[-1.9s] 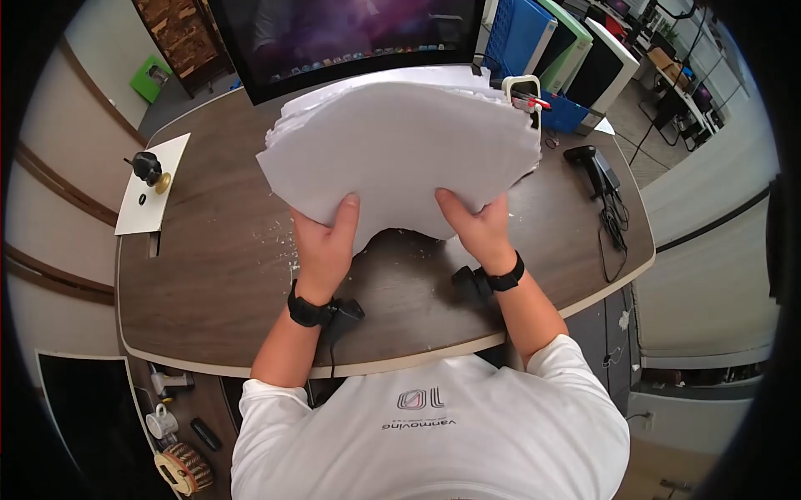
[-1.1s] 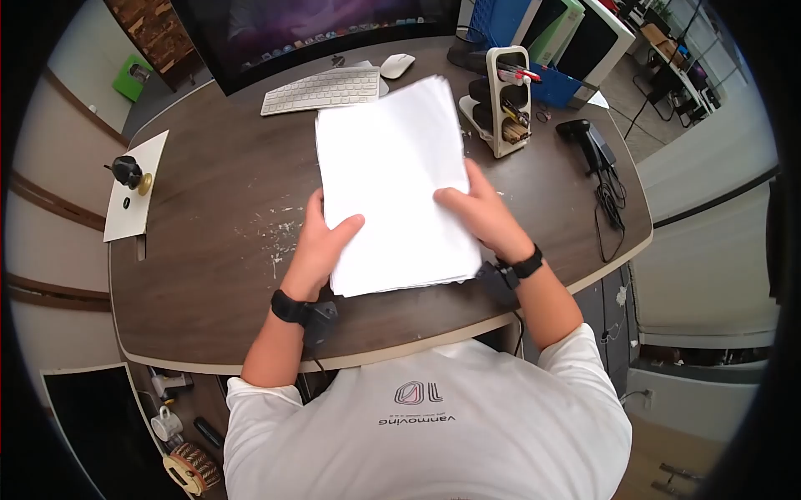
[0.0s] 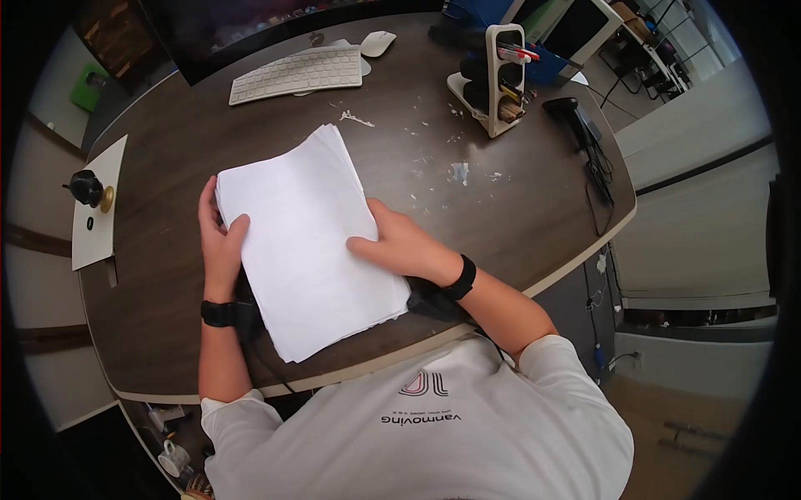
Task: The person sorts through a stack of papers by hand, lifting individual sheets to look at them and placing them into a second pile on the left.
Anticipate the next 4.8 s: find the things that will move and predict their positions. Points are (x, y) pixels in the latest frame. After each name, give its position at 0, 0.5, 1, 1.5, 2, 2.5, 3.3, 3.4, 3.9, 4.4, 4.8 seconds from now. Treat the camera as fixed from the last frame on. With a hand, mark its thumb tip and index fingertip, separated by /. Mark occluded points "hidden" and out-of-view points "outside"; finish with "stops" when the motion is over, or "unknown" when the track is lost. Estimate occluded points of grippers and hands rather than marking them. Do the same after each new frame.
blank white sheet: hidden (314, 240) (314, 240) (323, 241) (319, 236) (406, 166) (442, 172) (440, 175) (442, 197) (412, 205) (412, 205)
blank white sheet: hidden hidden hidden hidden hidden (312, 240) (312, 240) (312, 240) (312, 240) (296, 249) (319, 232)
right hand: (354, 241)/(361, 208) (435, 137)/(416, 143) (391, 210)/(394, 212) (382, 225)/(398, 226) (380, 218)/(386, 222) (457, 166)/(457, 162) (485, 177)/(502, 150) (472, 202)/(487, 167) (447, 247)/(466, 208) (362, 240)/(381, 242) (396, 226)/(401, 227)

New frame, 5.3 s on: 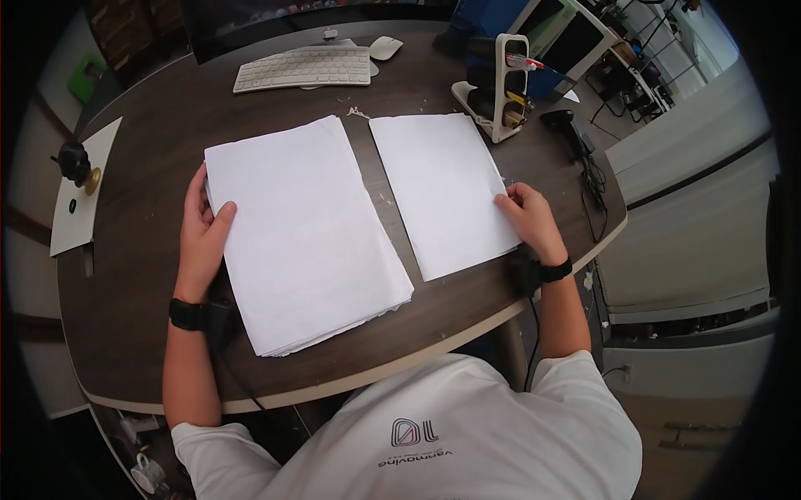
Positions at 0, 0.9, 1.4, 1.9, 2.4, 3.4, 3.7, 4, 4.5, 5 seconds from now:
blank white sheet: (444, 191) (448, 182) (439, 194) (431, 187) (442, 268) (442, 268) (442, 268) hidden hidden hidden
blank white sheet: (303, 234) (303, 234) (303, 234) (303, 234) (301, 234) (450, 156) (437, 181) (441, 181) (439, 187) (435, 187)
right hand: (501, 196)/(506, 199) (509, 195)/(510, 200) (499, 206)/(511, 194) (461, 227)/(478, 188) (388, 240)/(408, 234) (516, 173)/(507, 180) (503, 179)/(500, 189) (505, 182)/(503, 192) (503, 190)/(509, 186) (478, 224)/(502, 195)

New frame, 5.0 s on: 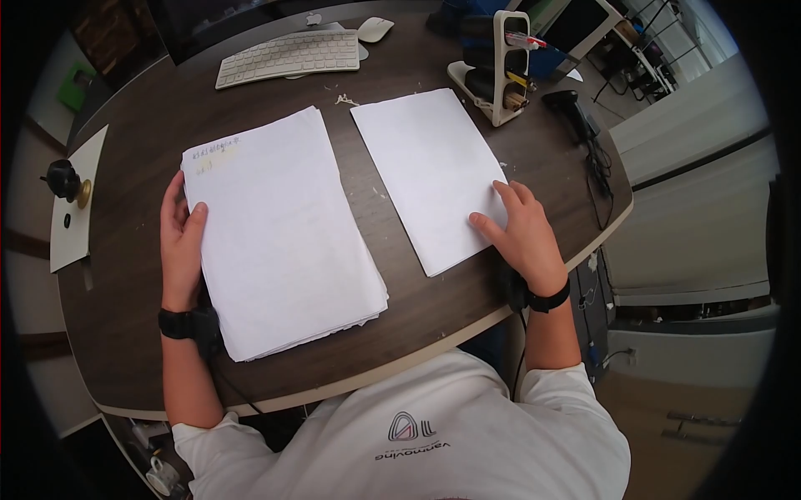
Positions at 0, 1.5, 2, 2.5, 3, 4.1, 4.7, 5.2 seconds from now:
white sheet with handwriting and yellow mark: (283, 234) (438, 174) (434, 175) (434, 175) hidden hidden hidden hidden
blank white sheet: hidden (276, 231) (274, 234) (265, 216) (442, 158) (436, 172) stops
white sheet with faint pencil note: hidden hidden hidden hidden (279, 231) (256, 215) (411, 163) (448, 160)
sheet with red and orange drawing: hidden hidden hidden hidden (298, 336) (298, 336) (298, 336) (281, 235)
left hand: (202, 204)/(185, 174) (193, 202)/(189, 192) (186, 207)/(181, 208) (175, 207)/(179, 199) (201, 214)/(188, 197) (173, 207)/(177, 193) (200, 211)/(190, 205) (203, 215)/(193, 210)
right hand: (478, 217)/(504, 184) (506, 173)/(503, 181) (474, 205)/(483, 186) (374, 264)/(379, 254) (527, 179)/(521, 177) (480, 215)/(487, 198) (504, 200)/(490, 190) (528, 190)/(517, 187)

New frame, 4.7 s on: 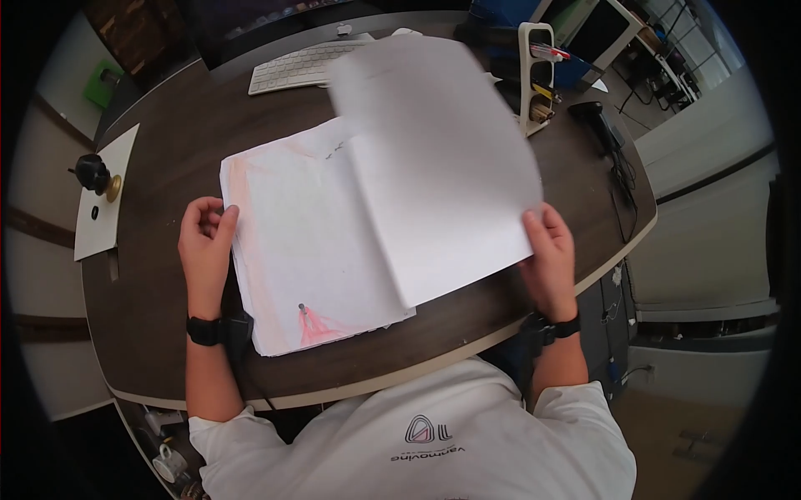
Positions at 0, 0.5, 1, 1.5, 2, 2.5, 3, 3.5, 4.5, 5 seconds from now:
white sheet with faint pencil note: (441, 172) (476, 170) (465, 186) (469, 179) (469, 179) (469, 179) (469, 179) hidden hidden hidden
sheet with red and orange drawing: (310, 237) (312, 238) (310, 236) (295, 222) (316, 229) (485, 175) (468, 183) (463, 185) hidden hidden
wrinkled white sheet: hidden hidden hidden hidden hidden (317, 236) (313, 234) (311, 234) (388, 171) (469, 167)
white sheet with small central mark: hidden hidden hidden hidden hidden hidden hidden hidden (292, 251) (310, 238)
left hand: (234, 211)/(224, 204) (236, 215)/(226, 209) (232, 212)/(224, 211) (208, 207)/(208, 202) (210, 211)/(218, 191) (241, 215)/(226, 207) (237, 213)/(227, 210) (234, 211)/(227, 217) (217, 206)/(214, 198) (232, 209)/(225, 215)
right hand: (529, 210)/(516, 201) (552, 201)/(542, 198) (538, 205)/(540, 198) (421, 271)/(423, 246) (415, 267)/(407, 253) (558, 188)/(549, 183) (536, 182)/(531, 179) (533, 185)/(534, 179) (491, 213)/(479, 208) (542, 198)/(534, 195)

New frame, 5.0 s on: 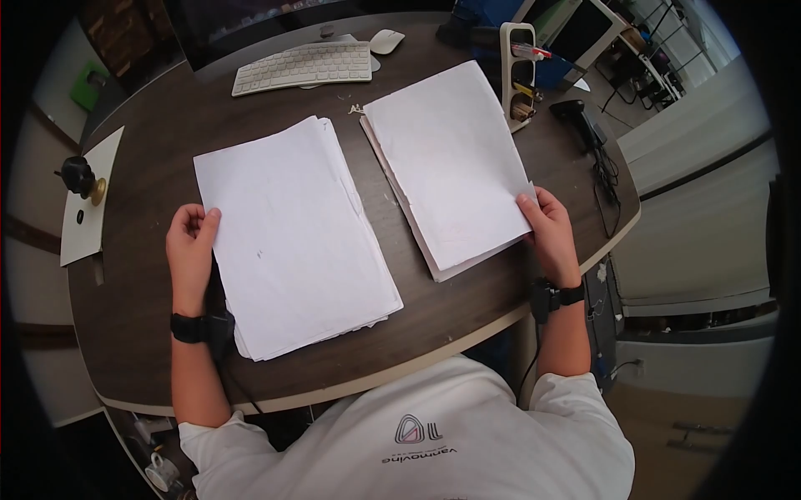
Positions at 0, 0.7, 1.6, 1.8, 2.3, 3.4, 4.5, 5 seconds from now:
wrinkled white sheet: (451, 166) (441, 183) (406, 188) (397, 190) hidden hidden hidden hidden
white sheet with small central mark: (293, 239) (290, 239) (415, 173) (466, 168) (450, 176) stops
white sheet with torn corner: hidden hidden (296, 240) (296, 240) (300, 236) (297, 237) (317, 212) (322, 217)
left hand: (215, 210)/(209, 216) (210, 208)/(208, 214) (202, 205)/(197, 203) (220, 212)/(210, 213) (219, 212)/(210, 217) (208, 208)/(208, 208) (204, 218)/(211, 200) (207, 219)/(210, 201)
right hand: (524, 194)/(515, 191) (520, 203)/(528, 191) (522, 208)/(510, 202) (553, 204)/(544, 200) (532, 201)/(523, 200) (421, 288)/(419, 244) (422, 258)/(413, 254) (415, 284)/(409, 266)

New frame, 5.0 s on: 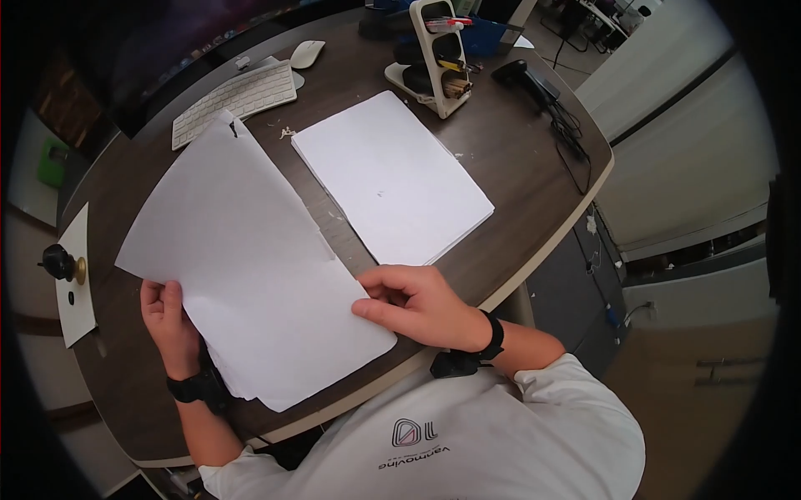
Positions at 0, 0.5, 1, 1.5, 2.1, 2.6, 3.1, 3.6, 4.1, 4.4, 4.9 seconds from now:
white sheet with torn corner: (253, 262) (378, 175) (392, 177) (386, 184) (383, 183) hidden hidden hidden hidden hidden hidden
off-white sheet with ragged edges: hidden (259, 274) (259, 274) (253, 274) (230, 253) (393, 169) (392, 176) (377, 187) (382, 197) (393, 198) (370, 204)
creased white sheet: hidden hidden hidden hidden hidden (257, 273) (257, 274) (244, 275) (238, 269) (234, 273) (240, 260)
left hand: (169, 282)/(169, 263) (180, 269)/(171, 267) (190, 272)/(180, 278) (186, 271)/(182, 276) (154, 279)/(160, 262) (188, 272)/(177, 273) (185, 271)/(181, 279) (167, 269)/(168, 267) (156, 270)/(158, 263) (153, 270)/(155, 262) (152, 275)/(155, 259)
right hand: (361, 303)/(355, 285) (470, 194)/(459, 196) (469, 171)/(463, 176) (466, 171)/(467, 166) (331, 291)/(327, 274) (474, 181)/(462, 175) (467, 176)/(460, 173) (391, 257)/(398, 216) (292, 172)/(291, 121) (292, 164)/(287, 122) (347, 270)/(335, 220)

